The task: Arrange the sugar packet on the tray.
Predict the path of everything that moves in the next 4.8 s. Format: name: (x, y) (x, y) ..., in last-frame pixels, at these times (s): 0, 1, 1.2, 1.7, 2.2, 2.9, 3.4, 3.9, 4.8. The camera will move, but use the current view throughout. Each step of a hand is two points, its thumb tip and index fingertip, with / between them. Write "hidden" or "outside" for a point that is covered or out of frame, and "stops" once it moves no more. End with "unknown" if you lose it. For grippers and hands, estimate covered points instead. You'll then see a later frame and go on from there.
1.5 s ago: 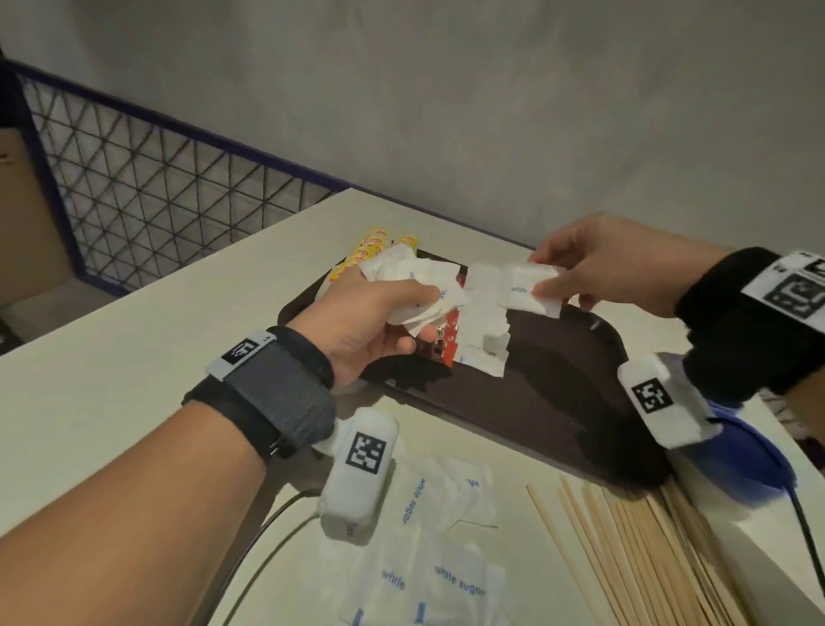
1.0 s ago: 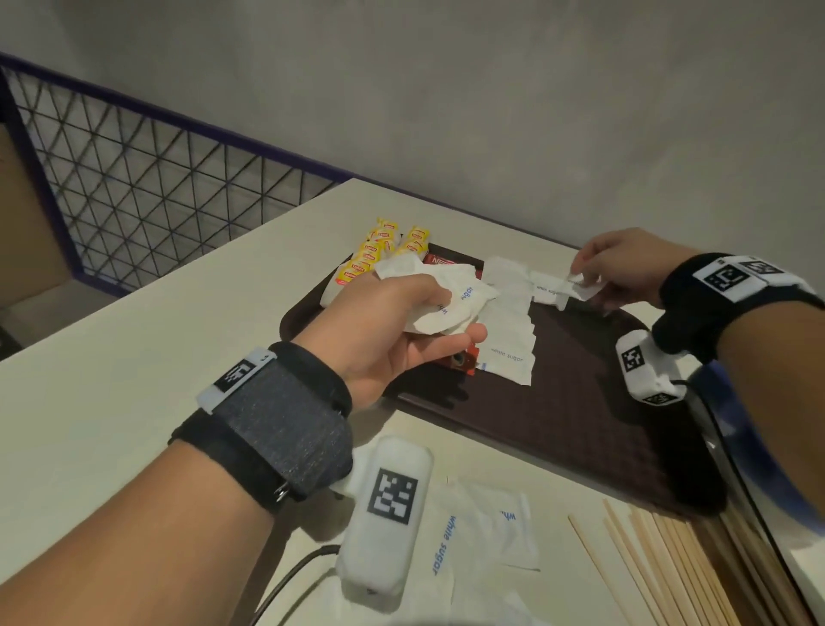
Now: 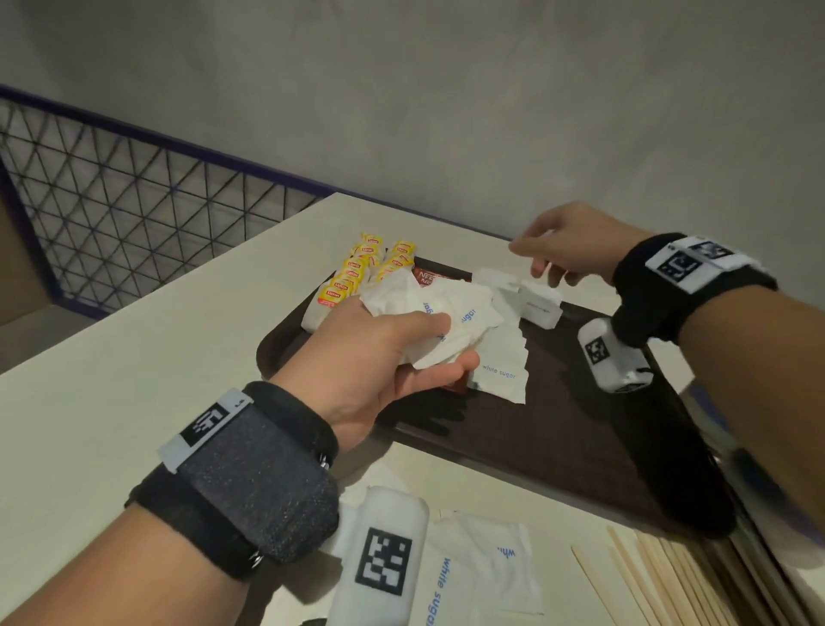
small bunch of white sugar packets: (438, 316) (415, 300) (418, 303) (420, 301) (422, 301) (432, 300) (414, 305) stops
white sugar packet: hidden hidden hidden hidden hidden hidden (500, 326) (506, 306) (486, 324)
left hand: (451, 320)/(449, 296) (421, 300)/(410, 280) (426, 302)/(411, 284) (428, 302)/(410, 281) (434, 306)/(415, 277) (444, 310)/(436, 276) (451, 311)/(439, 283) (434, 321)/(427, 286) (480, 302)/(477, 301)
right hand: (512, 244)/(523, 253) (561, 308)/(566, 315) (528, 290)/(543, 309) (529, 311)/(564, 317) (536, 326)/(556, 319) (511, 209)/(503, 235) (517, 319)/(513, 308) (530, 320)/(516, 297) (516, 351)/(487, 282)

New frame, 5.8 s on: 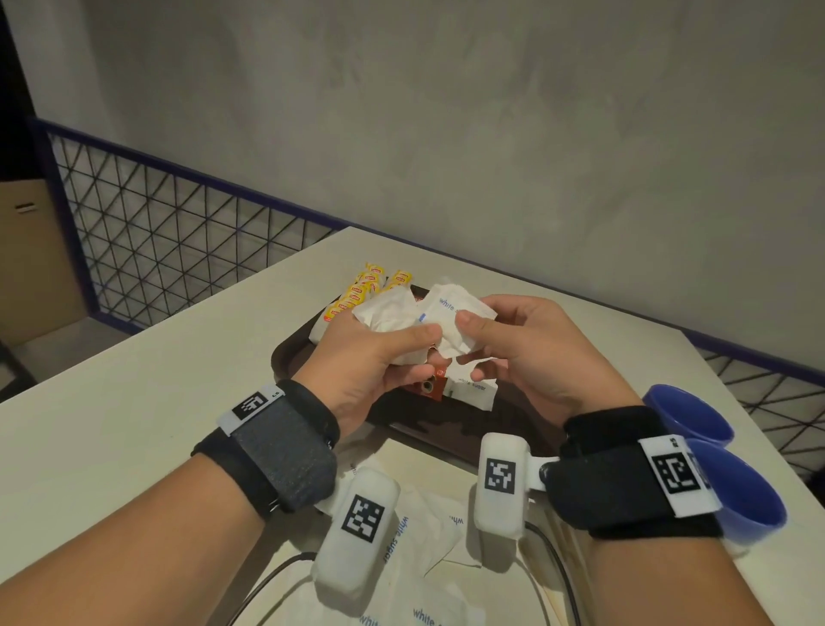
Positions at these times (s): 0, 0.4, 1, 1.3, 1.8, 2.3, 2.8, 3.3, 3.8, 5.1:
small bunch of white sugar packets: (391, 318) (390, 330) (387, 325) (386, 328) (413, 333) (442, 339) (470, 359) (428, 357) (450, 368) (482, 359)
white sugar packet: (454, 318) (528, 260) (519, 339) (519, 341) (518, 338) (515, 339) (511, 341) (511, 341) hidden hidden
left hand: (439, 327)/(427, 306) (417, 329)/(406, 298) (409, 324)/(405, 296) (393, 320)/(403, 294) (423, 319)/(429, 305) (454, 333)/(448, 314) (456, 343)/(452, 327) (424, 359)/(444, 344) (464, 337)/(485, 369) (462, 346)/(473, 355)
right hand: (461, 314)/(451, 321) (536, 273)/(536, 261) (529, 350)/(529, 339) (513, 356)/(535, 352) (508, 349)/(530, 351) (448, 352)/(446, 341) (504, 377)/(488, 373) (550, 372)/(544, 385) (465, 379)/(476, 337) (502, 353)/(501, 342)

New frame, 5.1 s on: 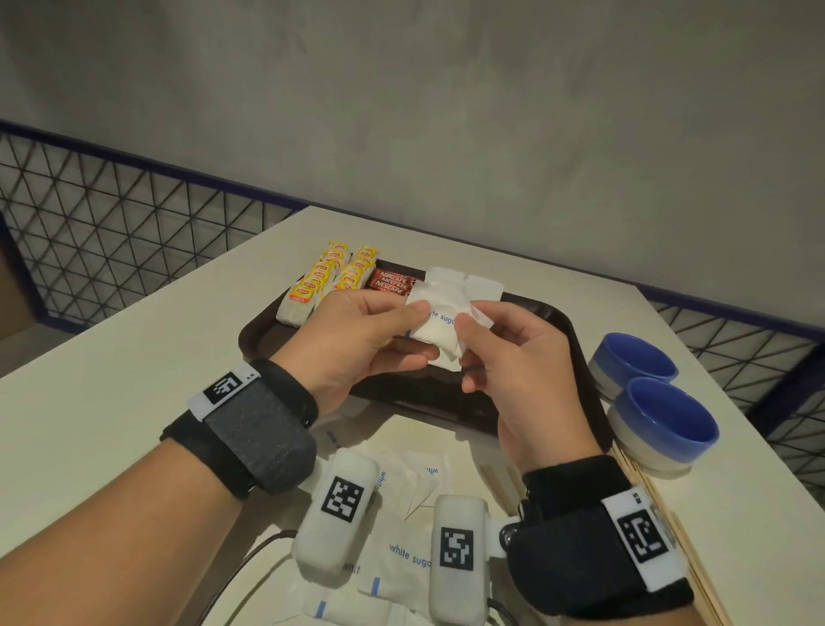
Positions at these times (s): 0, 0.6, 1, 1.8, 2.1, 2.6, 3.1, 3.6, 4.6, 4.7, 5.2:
small bunch of white sugar packets: (445, 319) (441, 315) (448, 311) (490, 322) stops
large bunch of white sugar packets: (393, 542) (393, 542) (393, 542) (393, 542) (393, 542) (393, 542) (393, 542) (386, 505) (394, 484) (398, 483) (425, 440)
left hand: (425, 308)/(436, 316) (424, 302)/(433, 308) (419, 288)/(424, 303) (365, 255)/(382, 268) (363, 257)/(376, 272) (354, 241)/(360, 254) (405, 452)/(371, 397) (349, 610)/(357, 456) (367, 560)/(414, 458) (372, 561)/(421, 459) (444, 524)/(434, 391)
right hand: (463, 312)/(461, 301) (458, 305)/(450, 309) (465, 316)/(452, 327) (485, 322)/(502, 326) (471, 335)/(495, 330) (487, 317)/(511, 318) (405, 611)/(414, 451) (380, 586)/(418, 551) (383, 523)/(391, 508) (382, 524)/(380, 502) (395, 497)/(386, 450)

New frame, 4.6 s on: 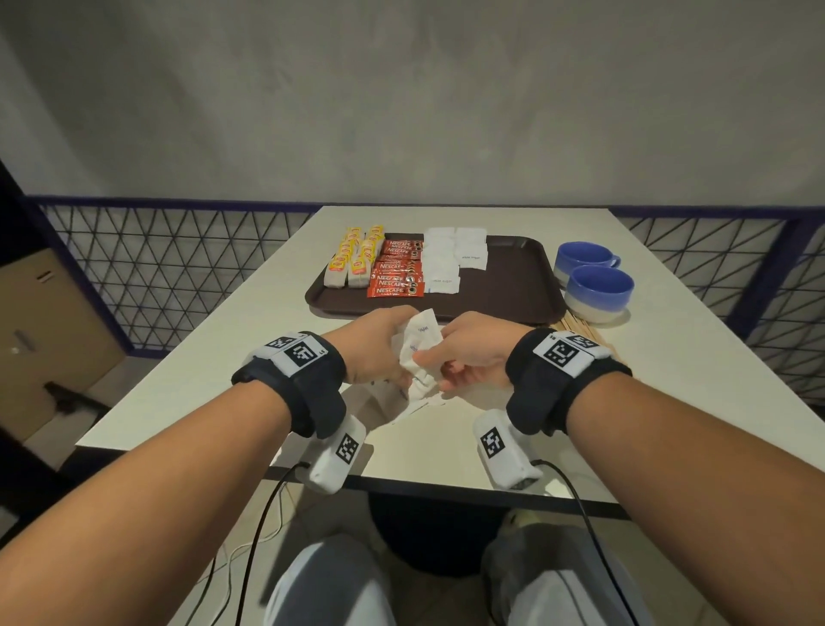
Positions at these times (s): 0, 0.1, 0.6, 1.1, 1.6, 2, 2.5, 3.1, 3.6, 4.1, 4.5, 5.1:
large bunch of white sugar packets: (420, 354) (422, 351) (432, 322) (472, 314) (480, 291) (439, 238) (434, 264) (422, 253) (427, 259) (423, 256) (420, 256) (411, 254)
white sugar packet: hidden hidden (419, 398) (427, 402) (412, 322) hidden hidden hidden hidden hidden hidden hidden
left hand: (411, 387)/(428, 334) (414, 385)/(432, 331) (447, 353)/(431, 292) (432, 418)/(416, 382) (412, 322)/(432, 315) (414, 194)/(456, 215) (430, 236)/(447, 239) (413, 228)/(424, 227) (427, 251)/(427, 230) (405, 219)/(421, 223) (420, 248)/(411, 230) (410, 227)/(414, 220)
right hand: (415, 364)/(420, 365) (414, 361)/(413, 360) (419, 348)/(410, 329) (472, 322)/(468, 301) (483, 297)/(473, 289) (438, 240)/(431, 228) (414, 254)/(416, 251) (435, 235)/(430, 218) (450, 213)/(448, 229) (458, 237)/(435, 246) (444, 241)/(439, 234) (431, 244)/(432, 235)

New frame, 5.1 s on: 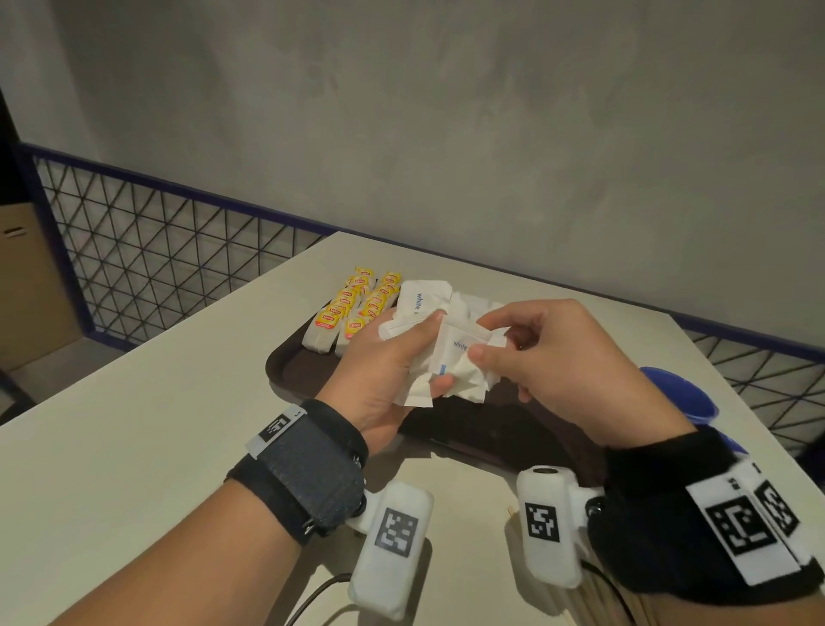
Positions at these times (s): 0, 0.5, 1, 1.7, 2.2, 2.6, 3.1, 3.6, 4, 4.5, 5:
large bunch of white sugar packets: (432, 342) (435, 342) (419, 344) (397, 319) (403, 324) (410, 327) (429, 340) (431, 345) (433, 349) (451, 364) (448, 355)
white sugar packet: (467, 351) (473, 352) (476, 332) (520, 363) (515, 367) (509, 360) hidden hidden hidden hidden hidden
white sugar packet: hidden hidden hidden hidden hidden hidden (465, 371) (499, 357) (526, 365) (494, 396) (491, 372)
left hand: (443, 310)/(449, 296) (455, 329)/(446, 295) (443, 338)/(444, 302) (409, 320)/(402, 286) (414, 325)/(404, 288) (420, 328)/(410, 293) (444, 342)/(442, 309) (434, 355)/(443, 321) (459, 363)/(449, 316) (485, 351)/(489, 335) (448, 347)/(466, 325)
right hand: (468, 342)/(472, 326) (482, 342)/(484, 331) (494, 329)/(500, 328) (529, 358)/(531, 347) (499, 376)/(524, 368) (491, 363)/(518, 360) (468, 374)/(466, 367) (503, 369)/(499, 362) (541, 362)/(536, 356) (489, 363)/(470, 371) (507, 374)/(507, 365)

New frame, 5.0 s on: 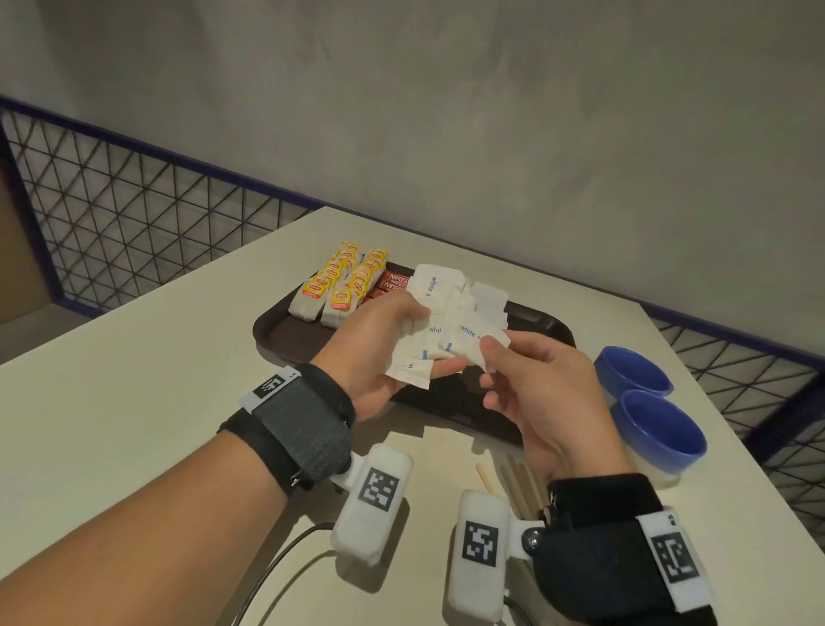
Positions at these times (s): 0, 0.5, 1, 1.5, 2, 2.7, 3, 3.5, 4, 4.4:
large bunch of white sugar packets: (431, 323) (429, 313) (400, 301) (399, 304) (397, 305) (392, 305) (390, 305) (391, 302) (409, 312) (414, 313)
white sugar packet: (470, 339) (461, 339) (512, 299) (488, 341) (489, 349) (487, 351) (487, 351) (487, 351) (487, 351) hidden
left hand: (431, 315)/(449, 296) (442, 311)/(447, 284) (399, 288)/(405, 270) (396, 290)/(400, 271) (395, 291)/(399, 269) (391, 290)/(389, 274) (391, 290)/(389, 278) (391, 288)/(392, 274) (404, 306)/(414, 285) (435, 314)/(433, 288)
right hand: (485, 342)/(486, 335) (470, 344)/(464, 353) (522, 305)/(528, 303) (505, 358)/(506, 354) (480, 359)/(501, 346) (444, 345)/(459, 342) (438, 355)/(445, 349) (462, 348)/(466, 346) (488, 347)/(489, 352) (436, 307)/(450, 317)

